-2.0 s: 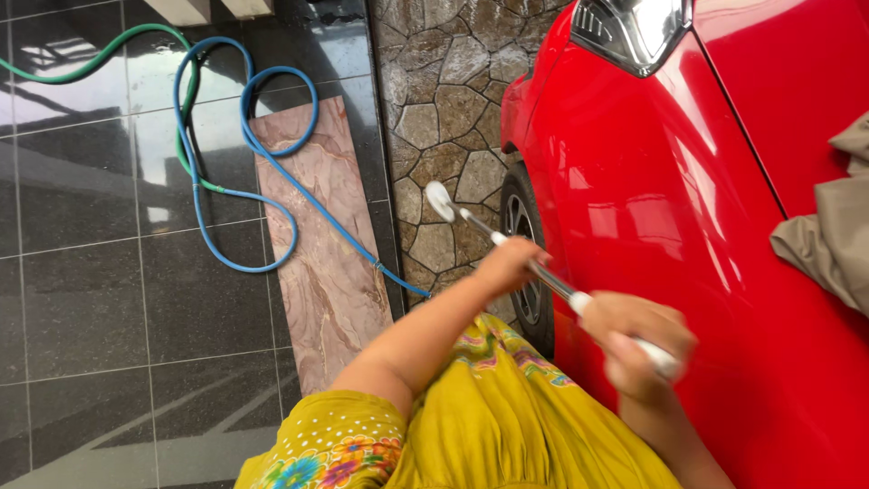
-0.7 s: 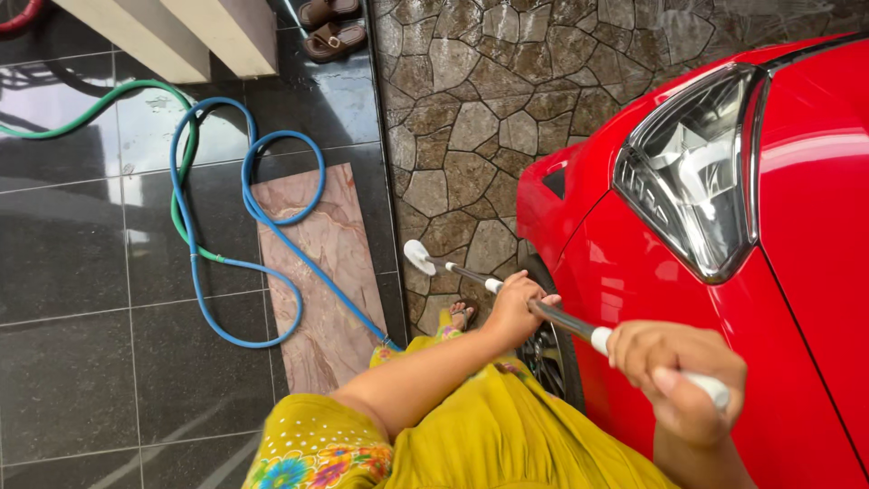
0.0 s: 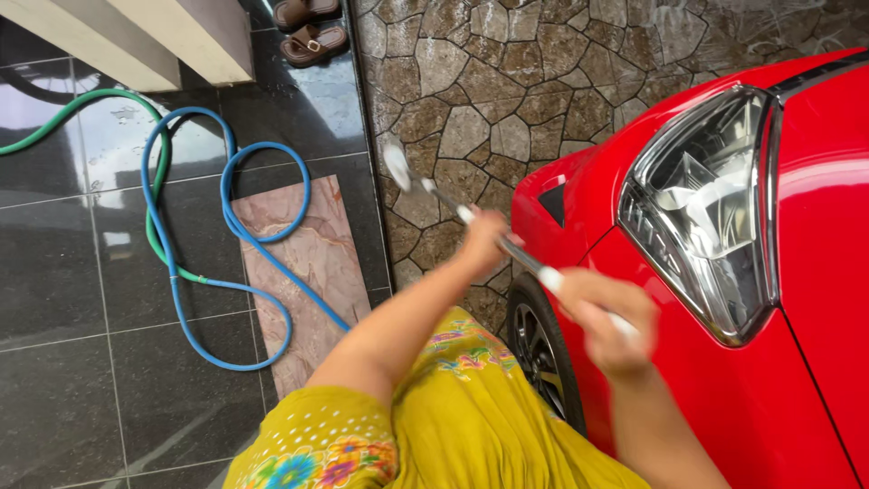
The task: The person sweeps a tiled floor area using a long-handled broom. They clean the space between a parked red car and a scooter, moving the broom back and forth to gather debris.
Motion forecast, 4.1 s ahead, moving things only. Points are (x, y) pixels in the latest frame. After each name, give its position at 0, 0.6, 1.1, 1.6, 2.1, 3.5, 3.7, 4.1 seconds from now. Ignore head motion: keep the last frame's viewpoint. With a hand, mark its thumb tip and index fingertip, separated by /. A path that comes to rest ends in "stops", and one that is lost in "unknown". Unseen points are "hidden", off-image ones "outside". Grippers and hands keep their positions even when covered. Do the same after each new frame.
long-handled scrub brush with white head: (471, 219) (468, 182) (524, 279) (530, 242) (526, 187) (579, 442) (560, 438) outside
left hand: (516, 242)/(506, 243) (483, 193)/(475, 192) (563, 311)/(550, 312) (563, 279)/(549, 273) (536, 204)/(537, 205) (588, 424)/(591, 413) (569, 403)/(572, 394) (575, 469)/(562, 470)
right hand: (589, 307)/(569, 298) (521, 272)/(518, 273) (691, 457)/(661, 451) (642, 390)/(626, 370) (568, 293)/(559, 287) outside outside outside

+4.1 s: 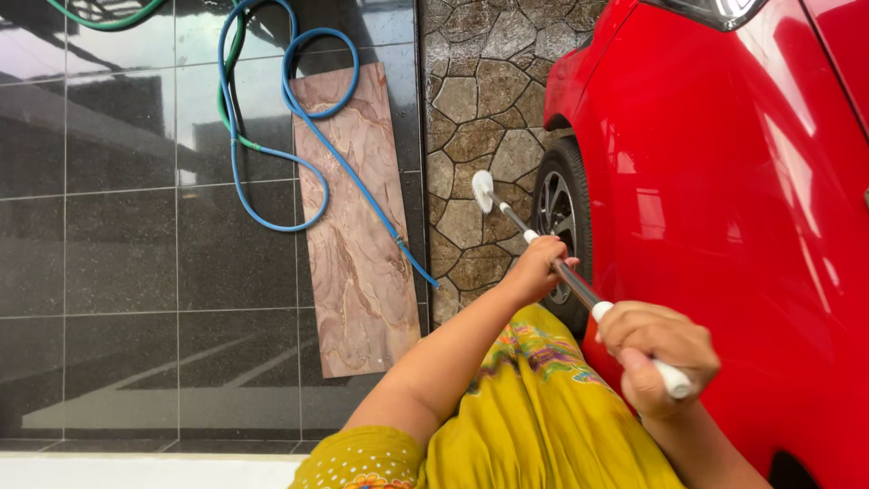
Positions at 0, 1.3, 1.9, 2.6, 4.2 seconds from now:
long-handled scrub brush with white head: (534, 239) (490, 327) (462, 268) (459, 268) (493, 243)
left hand: (572, 258)/(558, 256) (530, 336)/(521, 328) (492, 282)/(480, 276) (480, 284)/(479, 268) (507, 251)/(506, 245)
right hand: (637, 337)/(633, 338) outside (494, 409)/(493, 408) (482, 411)/(480, 406) (508, 383)/(504, 376)

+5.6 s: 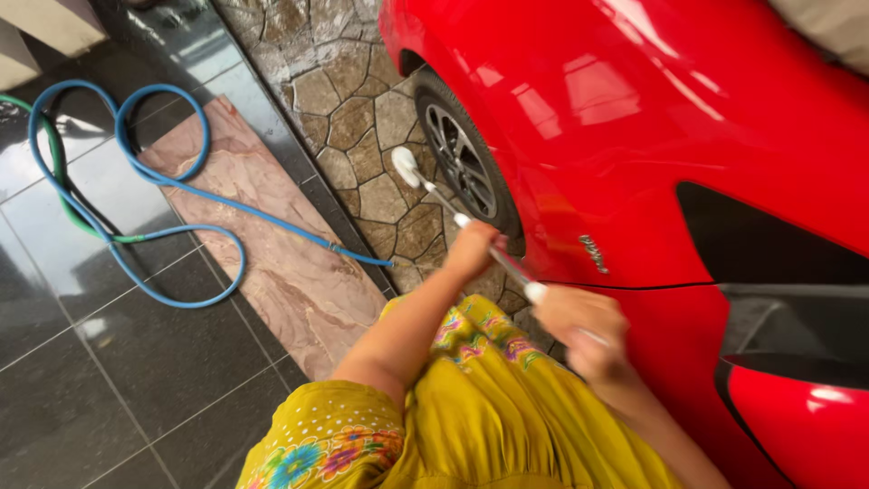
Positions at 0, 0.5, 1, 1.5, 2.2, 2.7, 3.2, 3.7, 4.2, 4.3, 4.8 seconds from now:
long-handled scrub brush with white head: (466, 223) (509, 304) (537, 345) (608, 426) outside (619, 439) outside outside (561, 417) (565, 425) (599, 488)
left hand: (502, 243)/(494, 246) (525, 293)/(511, 295) (541, 316)/(536, 318) (644, 397)/(622, 402) (696, 438)/(673, 442) (602, 394)/(602, 388) (665, 444)/(665, 437) (706, 481)/(698, 482) (560, 364)/(551, 366) (569, 371)/(557, 373) (595, 412)/(590, 425)
right hand: (572, 331)/(560, 326) (620, 463)/(620, 456) outside outside outside outside outside outside outside outside outside

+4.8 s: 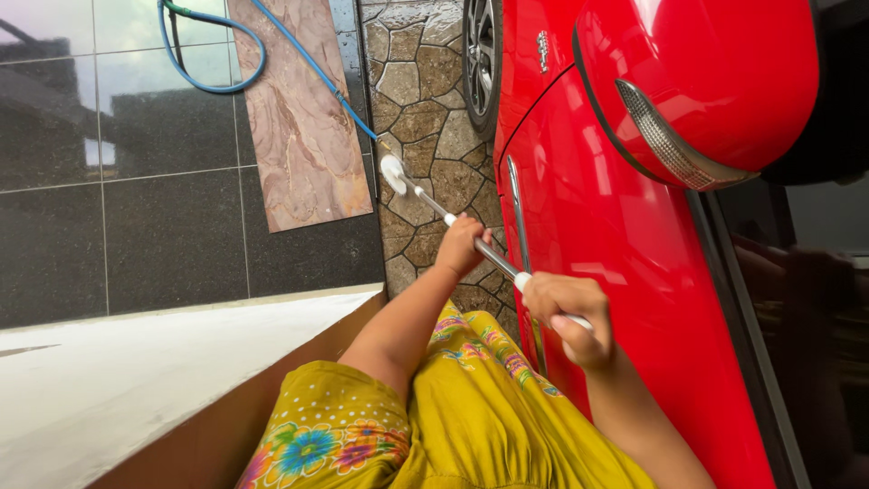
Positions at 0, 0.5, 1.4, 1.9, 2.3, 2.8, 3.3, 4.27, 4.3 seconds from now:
long-handled scrub brush with white head: (454, 223) (435, 177) (454, 210) (437, 179) (484, 247) (510, 273) (456, 230) (441, 121) (443, 129)
left hand: (488, 231)/(478, 241) (466, 201)/(458, 207) (488, 225)/(480, 235) (465, 204)/(458, 198) (522, 264)/(514, 269) (555, 289)/(540, 296) (486, 247)/(480, 249) (467, 160)/(469, 150) (467, 164)/(469, 153)
right hand: (559, 327)/(561, 323) (501, 270)/(505, 270) (561, 312)/(567, 311) (501, 259)/(501, 260) (617, 383)/(613, 372) (718, 406)/(706, 399) (560, 336)/(561, 332) (483, 194)/(479, 198) (485, 193)/(480, 197)

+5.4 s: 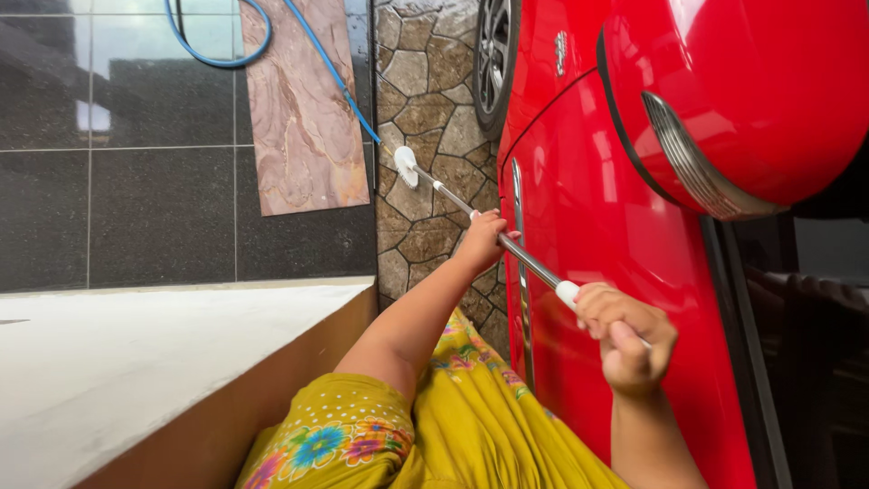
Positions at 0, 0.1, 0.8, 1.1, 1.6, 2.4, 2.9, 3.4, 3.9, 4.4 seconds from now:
long-handled scrub brush with white head: (478, 217) (493, 246) (498, 253) (545, 405) (521, 366) (526, 376) (517, 309) (490, 380) (459, 306) (442, 353)
left hand: (517, 236)/(500, 238) (538, 263)/(519, 269) (519, 273)/(506, 264) (564, 398)/(547, 398) (520, 356)/(528, 340) (543, 369)/(525, 366) (547, 297)/(531, 304) (534, 345)/(521, 360) (499, 282)/(493, 296) (478, 323)/(468, 338)
right hand: (617, 333)/(606, 338) (681, 381)/(655, 377) (564, 391)/(554, 386) outside outside outside (571, 471)/(584, 483) outside (572, 472)/(591, 471) outside

